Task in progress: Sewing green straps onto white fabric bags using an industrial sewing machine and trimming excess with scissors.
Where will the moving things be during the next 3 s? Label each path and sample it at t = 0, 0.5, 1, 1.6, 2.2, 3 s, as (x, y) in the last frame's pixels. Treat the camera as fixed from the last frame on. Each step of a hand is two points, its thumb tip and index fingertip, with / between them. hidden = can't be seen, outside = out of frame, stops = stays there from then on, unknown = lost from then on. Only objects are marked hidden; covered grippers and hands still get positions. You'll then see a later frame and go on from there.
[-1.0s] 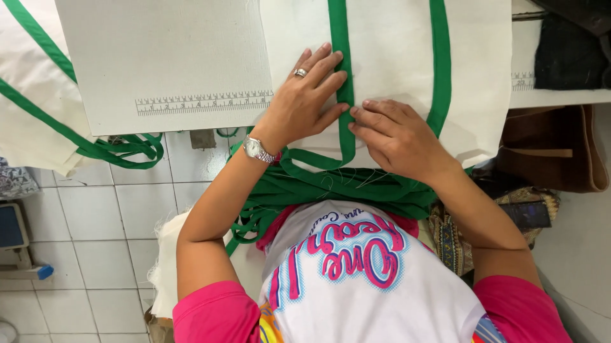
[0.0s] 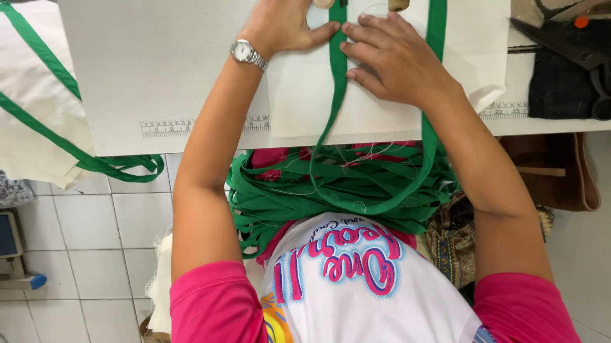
white fabric bag panel: (384, 43) (383, 36) (389, 33) (388, 57) stops
green strap on the bag panel: (339, 86) (333, 80) (334, 90) (337, 109) (336, 112) (337, 119)
right hand: (350, 73)/(342, 45) (363, 182)/(370, 164) (349, 106)/(368, 45) (574, 40)/(574, 51) unknown

